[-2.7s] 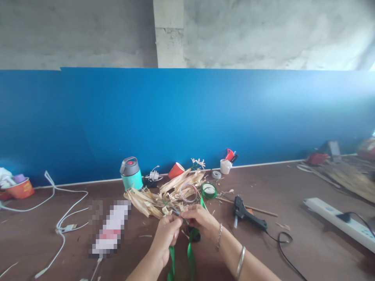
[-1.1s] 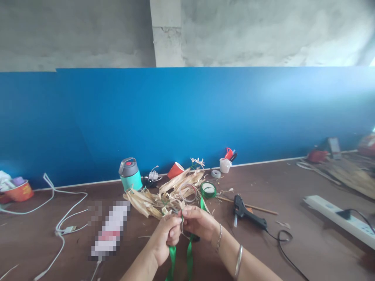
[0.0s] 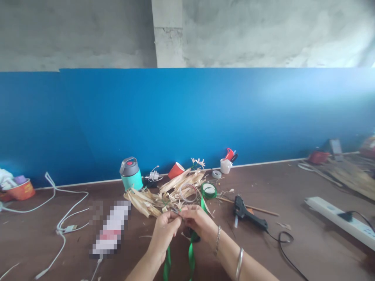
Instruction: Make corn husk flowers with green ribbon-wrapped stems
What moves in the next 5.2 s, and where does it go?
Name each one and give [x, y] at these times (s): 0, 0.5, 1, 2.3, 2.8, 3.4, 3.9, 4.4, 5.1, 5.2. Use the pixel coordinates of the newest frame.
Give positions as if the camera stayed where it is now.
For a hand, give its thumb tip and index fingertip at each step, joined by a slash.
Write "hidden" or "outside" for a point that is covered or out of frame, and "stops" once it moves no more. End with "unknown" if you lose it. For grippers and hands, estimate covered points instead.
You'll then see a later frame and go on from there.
left hand: [184, 217]/[179, 223] [184, 217]/[179, 226] [183, 218]/[179, 226] [182, 218]/[178, 222] [182, 220]/[176, 227] [182, 218]/[178, 224] [181, 217]/[177, 224] [177, 210]/[178, 214] stops

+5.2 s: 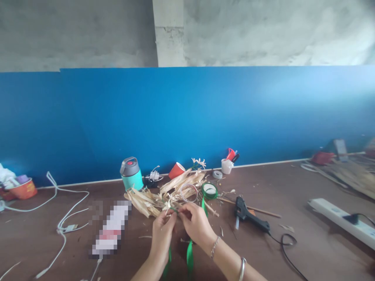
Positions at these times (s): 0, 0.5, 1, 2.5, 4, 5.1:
corn husk flower on wire stem: [171, 205] [174, 199] [178, 199] [169, 191] [171, 191] [173, 192]
green satin ribbon: [170, 255] [184, 251] [183, 250] [180, 218] [178, 218] [182, 221]
left hand: [177, 212]/[178, 215] [171, 210]/[174, 203] [174, 205]/[179, 209] [171, 190]/[175, 194] [170, 193]/[174, 194] [170, 195]/[174, 198]
right hand: [182, 214]/[178, 216] [190, 206]/[186, 210] [186, 206]/[181, 209] [176, 189]/[177, 196] [179, 193]/[176, 199] [180, 192]/[182, 199]

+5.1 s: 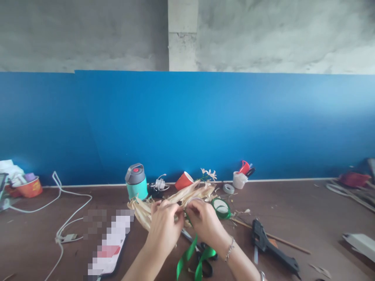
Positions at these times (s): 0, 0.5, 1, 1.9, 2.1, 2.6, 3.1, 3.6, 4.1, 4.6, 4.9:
corn husk flower on wire stem: [181, 209] [182, 208] [181, 208] [183, 214] [184, 216] [181, 213] [181, 213] [182, 215] stops
green satin ribbon: [191, 248] [192, 244] [191, 245] [184, 245] stops
black hot glue gun: [267, 244] [267, 244] [267, 244] [261, 238] [256, 219] [241, 209] [253, 206] [258, 215] [259, 226] [269, 230] [261, 209]
long wooden stick: [270, 236] [270, 236] [270, 236] [270, 236] [274, 218] [228, 234] [252, 230] [271, 243] stops
left hand: [178, 213]/[183, 217] [182, 212]/[186, 210] [179, 210]/[183, 214] [186, 214]/[186, 220] [185, 215]/[187, 221] [183, 213]/[185, 219] [183, 213]/[184, 219] [184, 215]/[186, 219] stops
right hand: [190, 211]/[191, 220] [190, 207]/[192, 216] [189, 210]/[189, 217] [277, 255]/[266, 241] [261, 233]/[257, 226] [237, 213]/[239, 216] [244, 216]/[243, 213] [259, 222]/[257, 221] [263, 241]/[260, 232] [277, 240]/[271, 236] [249, 211]/[249, 214]

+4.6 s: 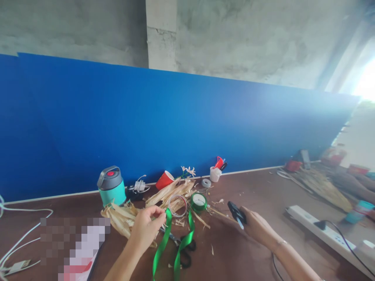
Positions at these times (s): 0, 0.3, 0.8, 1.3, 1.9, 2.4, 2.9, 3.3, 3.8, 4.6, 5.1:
green satin ribbon: [164, 241] [164, 243] [162, 243] [162, 244] [162, 244] [162, 244] [162, 244] [162, 244] [161, 243] [165, 245] [175, 244]
black hot glue gun: [237, 214] [230, 197] [186, 223] [185, 225] [186, 225] [187, 224] [187, 224] [187, 224] [205, 208] [233, 228] [233, 228]
right hand: [244, 221]/[240, 219] [222, 200]/[223, 203] [181, 226]/[184, 231] [180, 229]/[183, 234] [180, 229]/[183, 234] [182, 226]/[185, 233] [182, 227]/[185, 233] [184, 229]/[185, 234] [208, 216]/[205, 211] [179, 217]/[176, 210] [173, 218]/[178, 223]

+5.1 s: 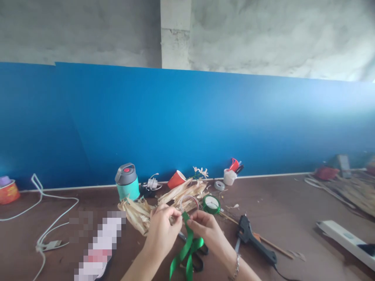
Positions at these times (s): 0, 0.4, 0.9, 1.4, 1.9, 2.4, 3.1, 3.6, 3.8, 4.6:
green satin ribbon: [187, 246] [187, 247] [188, 248] [187, 258] stops
left hand: [178, 216]/[181, 219] [177, 216]/[182, 220] [180, 217]/[184, 223] [181, 218]/[185, 224] [183, 218]/[186, 226] [182, 217]/[186, 226] [181, 218]/[185, 228] [183, 220]/[186, 229] stops
right hand: [186, 219]/[190, 225] [185, 221]/[189, 228] [186, 223]/[189, 231] [190, 225]/[188, 233] [191, 224]/[188, 229] [191, 225]/[188, 230] [190, 226]/[187, 231] stops

